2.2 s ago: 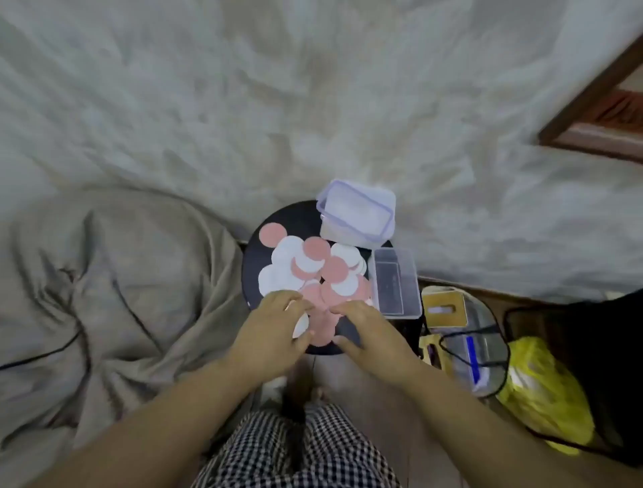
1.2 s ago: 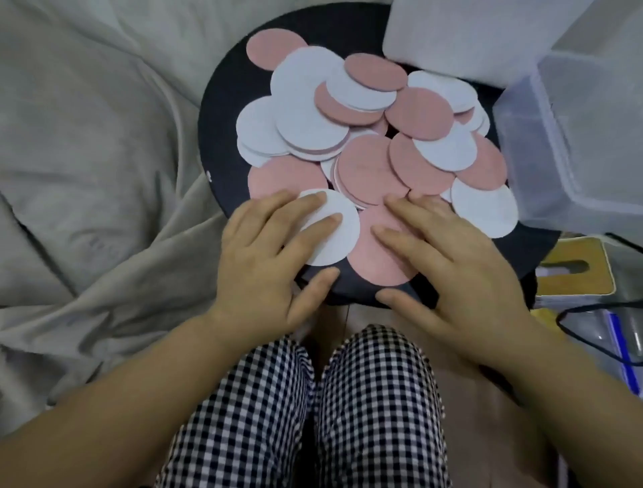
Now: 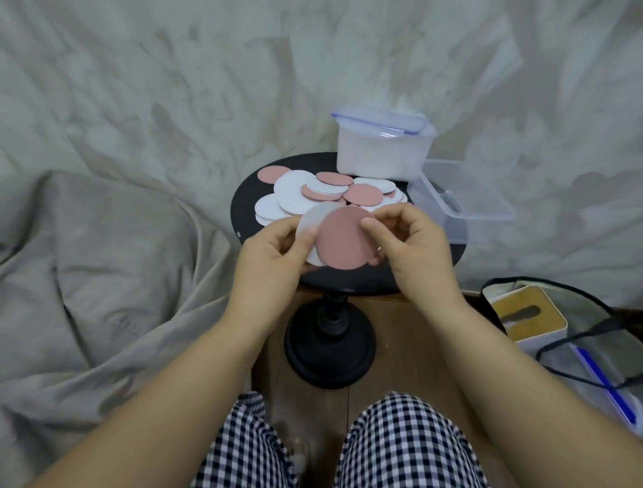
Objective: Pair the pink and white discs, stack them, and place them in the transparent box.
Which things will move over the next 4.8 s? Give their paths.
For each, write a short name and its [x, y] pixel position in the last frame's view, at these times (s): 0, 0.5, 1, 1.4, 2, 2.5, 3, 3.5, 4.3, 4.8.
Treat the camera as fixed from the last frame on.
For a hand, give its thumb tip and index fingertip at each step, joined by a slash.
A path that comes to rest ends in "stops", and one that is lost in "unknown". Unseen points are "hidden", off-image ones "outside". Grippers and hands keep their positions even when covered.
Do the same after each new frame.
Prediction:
open transparent box: [459, 199] [459, 199] [459, 199] [459, 199] [459, 199] [459, 199] [459, 199] [459, 199] [412, 210] [361, 212]
white disc: [318, 231] [206, 242] [226, 239] [326, 239] hidden hidden hidden hidden hidden hidden
pink disc: [347, 237] [234, 240] [259, 241] hidden hidden hidden hidden hidden hidden hidden
pink disc: hidden hidden [321, 259] [356, 248] [363, 252] [361, 251] [380, 245] [493, 232] [459, 224] [353, 248]
left hand: [315, 222]/[328, 215] [216, 236]/[217, 231] [239, 239]/[240, 232] [334, 245]/[340, 224] [342, 251]/[344, 221] [338, 250]/[341, 234] [350, 243]/[352, 226] [453, 191]/[437, 210] [384, 234]/[379, 247] [331, 252]/[325, 262]
right hand: [363, 217]/[369, 215] [288, 278]/[290, 239] [331, 260]/[324, 252] [366, 240]/[364, 221] [382, 248]/[383, 215] [386, 250]/[385, 225] [403, 250]/[406, 221] [512, 239]/[523, 212] [486, 222]/[492, 192] [359, 226]/[344, 219]

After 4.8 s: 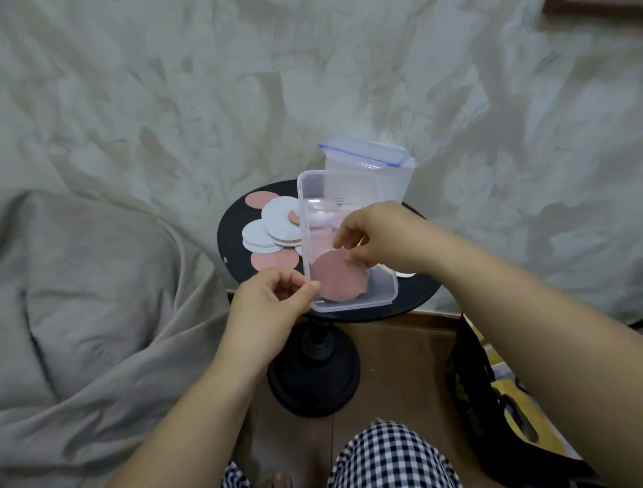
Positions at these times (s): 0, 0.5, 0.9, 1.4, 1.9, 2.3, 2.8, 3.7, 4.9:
open transparent box: [347, 239] [349, 234] [355, 233] [356, 233] [355, 233] [359, 221] [443, 224] [460, 233] [434, 235]
pink disc: [339, 275] [338, 269] [341, 268] [341, 269] [340, 267] [350, 255] [429, 257] [450, 261] [424, 261]
left hand: [318, 279]/[312, 289] [320, 267]/[312, 276] [321, 263]/[315, 269] [322, 262]/[316, 268] [321, 261]/[316, 272] [329, 243]/[327, 255] [411, 239]/[409, 248] [379, 271]/[391, 254] [424, 256]/[420, 216]
right hand: [345, 253]/[330, 246] [337, 247]/[327, 245] [342, 246]/[327, 241] [345, 242]/[326, 242] [342, 237]/[323, 233] [403, 240]/[406, 201] [473, 262]/[470, 218] [491, 262]/[493, 235] [446, 270]/[460, 233]

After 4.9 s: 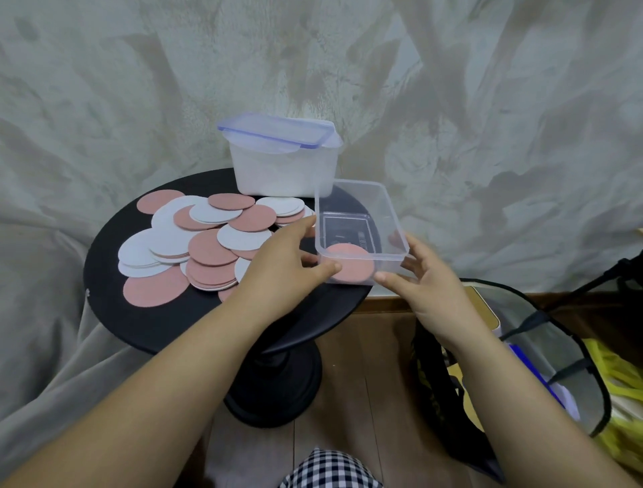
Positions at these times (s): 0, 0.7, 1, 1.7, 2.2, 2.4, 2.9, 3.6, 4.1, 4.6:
white disc: hidden [261, 273] [258, 272] [264, 300] [264, 303] [265, 306] [230, 322] [98, 311] [109, 318] [177, 293]
pink disc: hidden [215, 249] [215, 249] [215, 249] [214, 261] [193, 300] [194, 311] [85, 330] [98, 333] [168, 303]
pink disc: hidden hidden hidden hidden hidden [157, 290] [157, 290] [199, 281] [209, 296] [195, 297]
left hand: [341, 261]/[335, 210] [209, 276]/[204, 242] [179, 328]/[197, 278] [200, 317]/[204, 305] [208, 289]/[209, 267] [186, 341]/[188, 307] [154, 311]/[171, 303] [65, 326]/[62, 320] [84, 327]/[79, 322] [151, 305]/[154, 288]
right hand: [372, 272]/[387, 224] [340, 304]/[338, 296] [235, 302]/[241, 252] [254, 345]/[259, 306] [257, 353]/[259, 313] [259, 359]/[259, 316] [238, 313]/[225, 303] [193, 303]/[198, 264] [210, 296]/[202, 285] [219, 266]/[212, 245]

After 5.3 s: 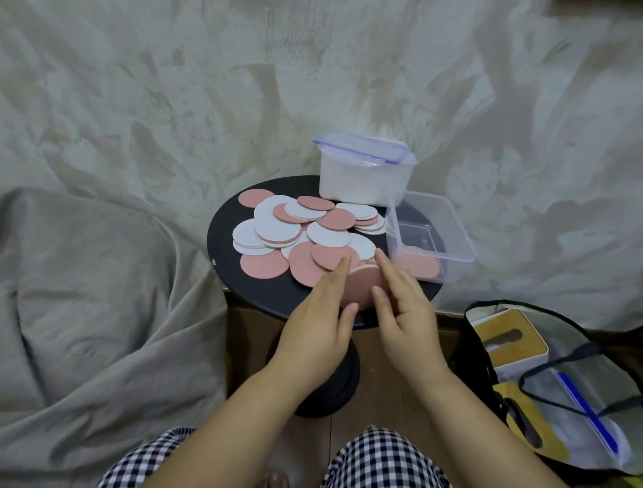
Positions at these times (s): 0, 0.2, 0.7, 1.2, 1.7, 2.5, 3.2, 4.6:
open transparent box: [426, 235] [426, 235] [426, 235] [426, 235] [426, 235] [433, 237] [433, 231] [432, 224]
pink disc: [362, 287] [360, 288] [354, 286] [357, 291] [362, 288] [427, 234] [421, 258] [415, 255]
left hand: [358, 298]/[355, 247] [332, 285]/[334, 255] [327, 286]/[330, 262] [327, 295]/[332, 274] [331, 294]/[332, 273] [420, 249]/[413, 240] [421, 246]/[409, 239] [408, 243]/[401, 219]
right hand: [375, 287]/[375, 248] [371, 286]/[373, 251] [376, 284]/[372, 253] [383, 287]/[376, 269] [380, 288]/[378, 270] [429, 224]/[422, 219] [414, 250]/[408, 247] [408, 216]/[398, 211]

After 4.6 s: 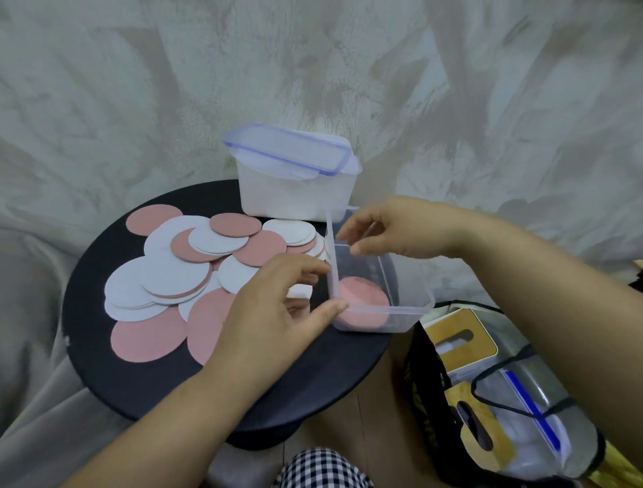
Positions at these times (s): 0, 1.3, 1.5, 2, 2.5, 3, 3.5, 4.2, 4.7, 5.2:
pink disc: [211, 324] [202, 315] [155, 287] [186, 335] [149, 323] [215, 350] hidden hidden hidden hidden
pink disc: hidden [260, 318] [249, 320] [199, 319] [160, 308] [226, 333] hidden hidden hidden hidden
white disc: [241, 275] [241, 275] [241, 275] [241, 275] [265, 298] [256, 333] [271, 363] [258, 375] [262, 370] [405, 243]
left hand: [346, 301]/[334, 270] [169, 330]/[182, 325] [119, 289]/[126, 294] [173, 325]/[170, 321] [139, 319]/[131, 316] [219, 346]/[212, 330] [246, 365]/[263, 321] [228, 376]/[225, 342] [230, 375]/[226, 347] [358, 311]/[351, 282]
right hand: [348, 251]/[335, 244] [276, 322]/[276, 315] [278, 295]/[260, 301] [250, 299]/[247, 293] [257, 321]/[257, 296] [277, 292]/[264, 296] [286, 352]/[292, 302] [292, 367]/[291, 326] [298, 360]/[295, 330] [429, 239]/[420, 210]

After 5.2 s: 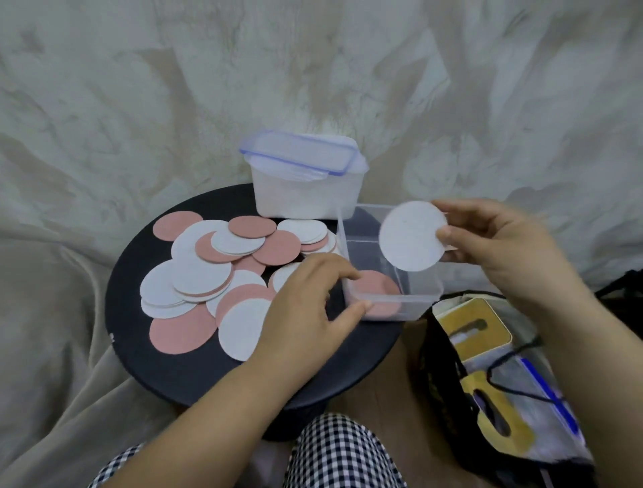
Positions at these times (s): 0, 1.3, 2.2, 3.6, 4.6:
open transparent box: [388, 264] [391, 260] [389, 259] [374, 267] [374, 267]
white disc: [413, 235] [378, 289] [377, 290] [365, 298] [365, 298]
white disc: [246, 329] [246, 329] [246, 329] [243, 364] [252, 366]
white disc: [287, 278] [287, 278] [287, 278] [306, 328] [262, 356]
left hand: [371, 300]/[364, 274] [377, 296]/[363, 285] [377, 295]/[362, 287] [246, 414]/[243, 372] [242, 361]/[250, 346]
right hand: [435, 231]/[425, 203] [370, 274]/[356, 274] [372, 273]/[355, 276] [301, 362]/[298, 324] [279, 342]/[291, 330]

